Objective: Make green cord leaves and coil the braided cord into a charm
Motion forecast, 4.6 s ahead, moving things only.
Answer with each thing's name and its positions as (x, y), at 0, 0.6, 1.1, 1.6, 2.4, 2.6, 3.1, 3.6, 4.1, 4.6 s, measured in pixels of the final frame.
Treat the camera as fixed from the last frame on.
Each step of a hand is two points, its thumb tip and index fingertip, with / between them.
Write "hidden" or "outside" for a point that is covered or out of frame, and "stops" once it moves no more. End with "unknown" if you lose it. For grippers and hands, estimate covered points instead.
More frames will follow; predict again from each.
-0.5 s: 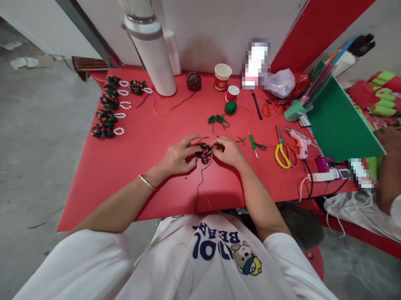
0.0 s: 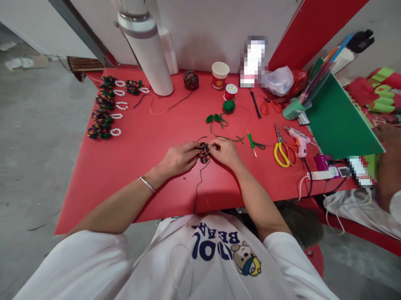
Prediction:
right hand: (209, 146)/(209, 149) (209, 145)/(208, 147) (207, 142)/(205, 144) (205, 151)/(204, 146) (207, 150)/(203, 146) (210, 147)/(208, 147) (209, 145)/(208, 148) (208, 143)/(207, 146) (207, 149)/(204, 149) (213, 144)/(207, 141)

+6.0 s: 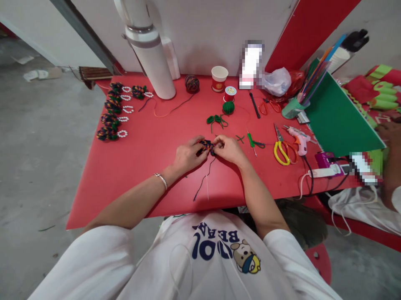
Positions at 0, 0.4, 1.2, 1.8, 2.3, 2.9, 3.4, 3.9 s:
left hand: (207, 149)/(205, 150) (206, 150)/(206, 149) (207, 149)/(205, 148) (212, 156)/(214, 153) (208, 155)/(211, 153) (208, 155)/(209, 156) (189, 139)/(191, 141) (194, 149)/(198, 136)
right hand: (215, 149)/(213, 146) (214, 149)/(210, 145) (212, 146)/(210, 141) (210, 155)/(211, 153) (208, 155)/(211, 153) (206, 158)/(209, 155) (220, 134)/(221, 136) (214, 147)/(211, 141)

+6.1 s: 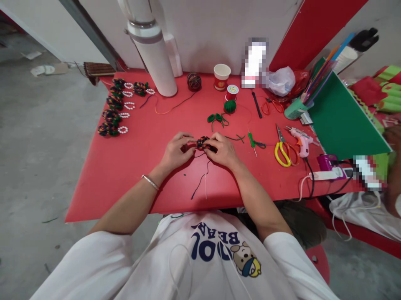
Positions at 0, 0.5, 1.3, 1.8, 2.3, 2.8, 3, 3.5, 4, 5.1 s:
multicolored braided cord coil: (203, 144) (204, 144) (206, 144) (204, 143) (203, 139) (204, 137) (202, 136) (204, 135) (204, 133) (200, 137)
left hand: (194, 147)/(197, 142) (205, 151)/(206, 143) (205, 148)/(204, 145) (204, 146)/(202, 145) (203, 144)/(202, 141) (206, 146)/(205, 140) (205, 143)/(204, 139) (204, 141)/(205, 134) (203, 140)/(200, 127) (201, 138)/(201, 131)
right hand: (205, 148)/(202, 144) (208, 150)/(205, 144) (212, 145)/(212, 146) (211, 146)/(207, 140) (208, 145)/(202, 131) (210, 141)/(205, 135) (209, 141)/(204, 135) (209, 140)/(208, 130) (207, 137)/(209, 128) (206, 138)/(205, 130)

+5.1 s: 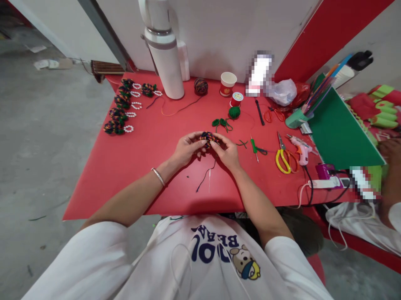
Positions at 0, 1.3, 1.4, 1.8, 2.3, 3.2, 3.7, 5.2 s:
left hand: (207, 141)/(206, 134) (205, 146)/(206, 144) (205, 146)/(206, 144) (205, 144)/(205, 145) (204, 145)/(205, 144) (202, 144)/(204, 145) (203, 145)/(205, 145) (208, 148)/(205, 150)

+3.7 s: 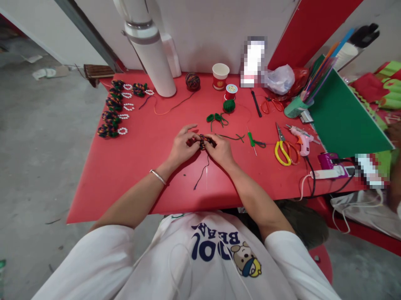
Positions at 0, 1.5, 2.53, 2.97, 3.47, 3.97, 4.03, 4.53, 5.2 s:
left hand: (198, 142)/(200, 142) (203, 145)/(200, 147) (198, 141)/(201, 142) (200, 141)/(203, 142) (199, 140)/(202, 140) (199, 150)/(196, 130) (200, 151)/(197, 131) (202, 146)/(203, 133) (203, 143)/(201, 131)

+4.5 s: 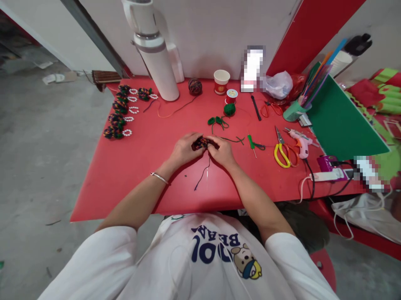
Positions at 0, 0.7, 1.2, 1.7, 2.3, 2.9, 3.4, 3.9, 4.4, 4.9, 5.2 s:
multicolored braided cord coil: (202, 143) (201, 141) (199, 138) (199, 140) (199, 139) (191, 136) (191, 135) (186, 133) (181, 132) (181, 132) (185, 135)
threaded sewing needle: (207, 174) (207, 174) (207, 174) (207, 174) (207, 174) (207, 174) (207, 174) (207, 174) (207, 174) (198, 170) (197, 162)
right hand: (208, 144)/(202, 138) (208, 144)/(202, 137) (207, 141)/(203, 138) (206, 141)/(202, 138) (200, 146)/(193, 139) (195, 157)/(186, 156) (201, 144)/(199, 135) (200, 143)/(200, 136) (208, 147)/(205, 144) (201, 168)/(196, 169) (201, 167)/(202, 171)

